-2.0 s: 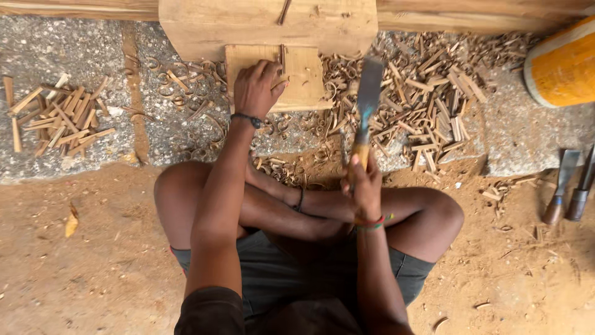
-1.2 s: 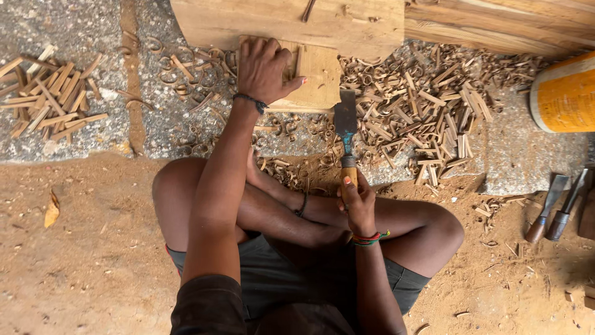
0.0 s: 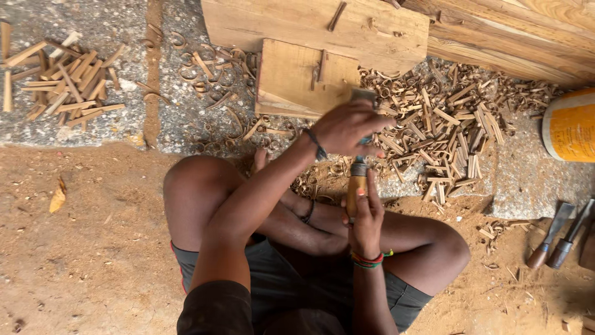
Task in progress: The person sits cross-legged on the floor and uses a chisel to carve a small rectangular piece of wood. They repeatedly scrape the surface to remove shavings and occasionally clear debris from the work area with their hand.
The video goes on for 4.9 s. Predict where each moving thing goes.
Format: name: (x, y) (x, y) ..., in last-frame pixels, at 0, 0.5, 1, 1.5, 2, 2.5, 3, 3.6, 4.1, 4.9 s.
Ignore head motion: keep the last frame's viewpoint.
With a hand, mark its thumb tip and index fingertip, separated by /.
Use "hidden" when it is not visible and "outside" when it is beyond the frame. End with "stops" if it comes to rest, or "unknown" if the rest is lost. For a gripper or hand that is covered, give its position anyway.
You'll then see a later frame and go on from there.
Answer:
wide chisel with wooden handle: (361, 154) (344, 143) (340, 143) (339, 137) (339, 125) (339, 121) (416, 132) (370, 149) (366, 143) (347, 140)
small thin wood strip: (323, 65) (323, 65) (323, 65) (323, 65) (323, 65) (323, 65) (323, 65) (331, 62) stops
left hand: (384, 155)/(394, 122) (383, 154)/(361, 146) (381, 148)/(355, 141) (379, 146)/(351, 136) (382, 136)/(354, 127) (386, 131)/(361, 120) (330, 91)/(327, 68) (327, 84)/(317, 69) (333, 79)/(318, 63) (385, 140)/(360, 137)
right hand: (361, 189)/(370, 169) (359, 180)/(356, 163) (353, 178)/(352, 161) (347, 173)/(349, 155) (347, 159)/(346, 143) (346, 157)/(346, 139) (414, 176)/(415, 155) (376, 188)/(381, 169) (372, 183)/(376, 164) (360, 178)/(361, 159)

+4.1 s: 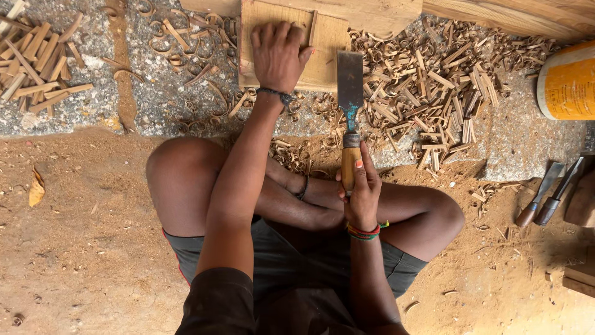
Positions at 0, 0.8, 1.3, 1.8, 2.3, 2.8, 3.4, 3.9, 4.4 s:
wide chisel with wooden handle: (351, 119) (331, 116) (332, 113) (328, 108) (326, 93) (328, 85) (347, 118) stops
left hand: (313, 50)/(295, 32) (370, 114)/(345, 112) (370, 104)/(346, 103) (366, 108)/(350, 100) (366, 95)/(346, 91) (366, 87)/(346, 79) (311, 67)/(302, 41) (313, 58)/(301, 42) (309, 54)/(298, 32)
right hand: (359, 160)/(361, 140) (347, 156)/(346, 135) (346, 151)/(345, 132) (338, 146)/(337, 128) (334, 132)/(336, 114) (340, 123)/(338, 106) (348, 157)/(356, 136) stops

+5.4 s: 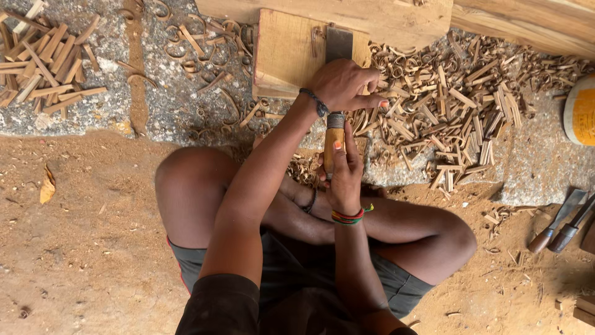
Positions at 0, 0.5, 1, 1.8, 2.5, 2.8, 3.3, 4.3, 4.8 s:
wide chisel with wooden handle: (337, 98) (354, 103) (397, 159) (348, 102) (322, 142) (316, 131) (313, 138) (279, 137) (282, 136)
small thin wood strip: (331, 42) (332, 42) (342, 61) (203, 88) hidden hidden hidden hidden hidden
left hand: (385, 105)/(368, 90) (375, 91)/(368, 74) (331, 63)/(318, 53) (186, 102)/(192, 95) outside outside (255, 142)/(251, 137) (434, 129)/(440, 127) (433, 120)/(436, 118)
right hand: (337, 142)/(346, 120) (360, 146)/(361, 125) (389, 197)/(397, 175) (345, 150)/(362, 127) (326, 184)/(333, 171) (327, 176)/(318, 176) (301, 186)/(299, 178) (275, 196)/(285, 173) (282, 188)/(284, 176)

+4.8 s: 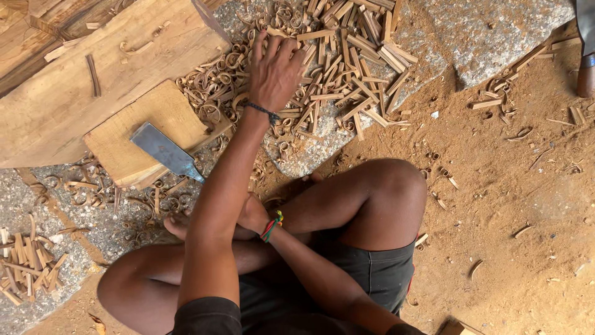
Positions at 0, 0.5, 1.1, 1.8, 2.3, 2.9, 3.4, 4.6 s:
wide chisel with wooden handle: (193, 173) (198, 170) (201, 164) (211, 155) (216, 157) stops
small thin wood strip: hidden hidden (267, 94) (172, 86) (169, 93) (173, 90) stops
left hand: (296, 62)/(296, 57) (315, 92)/(306, 79) (261, 112)/(246, 109) (168, 99)/(152, 98) (171, 116)/(148, 102) (178, 112)/(148, 100) (260, 148)/(244, 148) (254, 132)/(250, 136)
right hand: (224, 211)/(225, 200) (230, 211)/(230, 197) (227, 201)/(228, 189) (238, 190)/(240, 190) (236, 194)/(242, 173) (237, 192)/(243, 166) (227, 194)/(232, 170) (220, 190)/(226, 169)

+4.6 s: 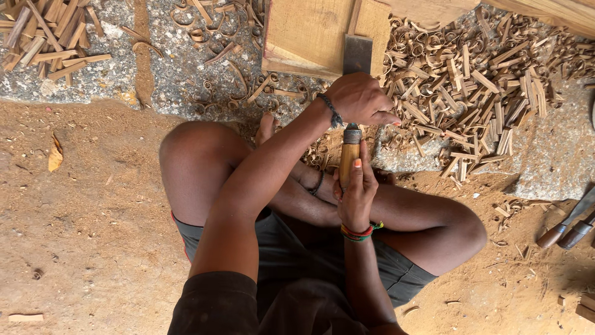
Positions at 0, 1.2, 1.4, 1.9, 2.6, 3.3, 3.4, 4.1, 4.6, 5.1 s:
wide chisel with wooden handle: (353, 112) (348, 88) (348, 87) (363, 82) (363, 79) (396, 134) (391, 129) (370, 126) (362, 123) (351, 117)
left hand: (398, 124)/(378, 118) (392, 102)/(368, 87) (396, 103)/(370, 87) (411, 98)/(381, 85) (398, 136)/(380, 119) (345, 53)/(342, 26) (344, 52)/(341, 25) (344, 42)/(336, 5) (385, 136)/(389, 111) (380, 129)/(352, 121)
right hand: (359, 160)/(362, 139) (345, 127)/(351, 109) (344, 129)/(353, 111) (355, 125)/(365, 105) (371, 129)/(357, 125) (391, 179)/(402, 156) (385, 177)/(398, 154) (365, 171)/(379, 149) (371, 169)/(374, 147) (364, 164)/(362, 145)

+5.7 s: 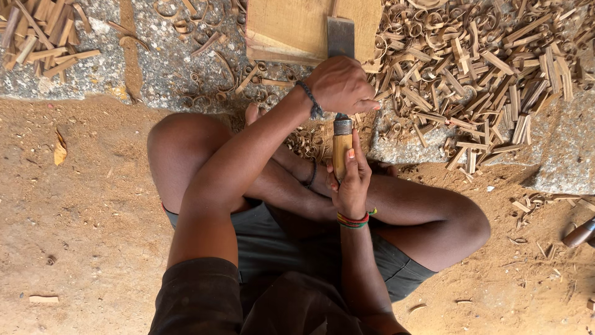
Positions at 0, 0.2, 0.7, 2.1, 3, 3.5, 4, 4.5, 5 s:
wide chisel with wooden handle: (342, 99) (340, 97) (358, 92) (350, 94) (346, 85) (346, 66) (373, 101) (355, 109) (354, 106)
left hand: (376, 106)/(347, 102) (378, 102)/(351, 97) (400, 90)/(373, 88) (389, 86)/(360, 88) (386, 83)/(361, 80) (393, 64)/(370, 58) (417, 108)/(393, 100) (396, 108)/(371, 106) (397, 108)/(371, 105)
right hand: (352, 149)/(356, 130) (350, 148)/(353, 127) (373, 139)/(374, 120) (358, 141)/(361, 120) (346, 129)/(354, 108) (341, 116)/(351, 94) (381, 157)/(384, 132) (363, 160)/(367, 136) (364, 157)/(368, 134)

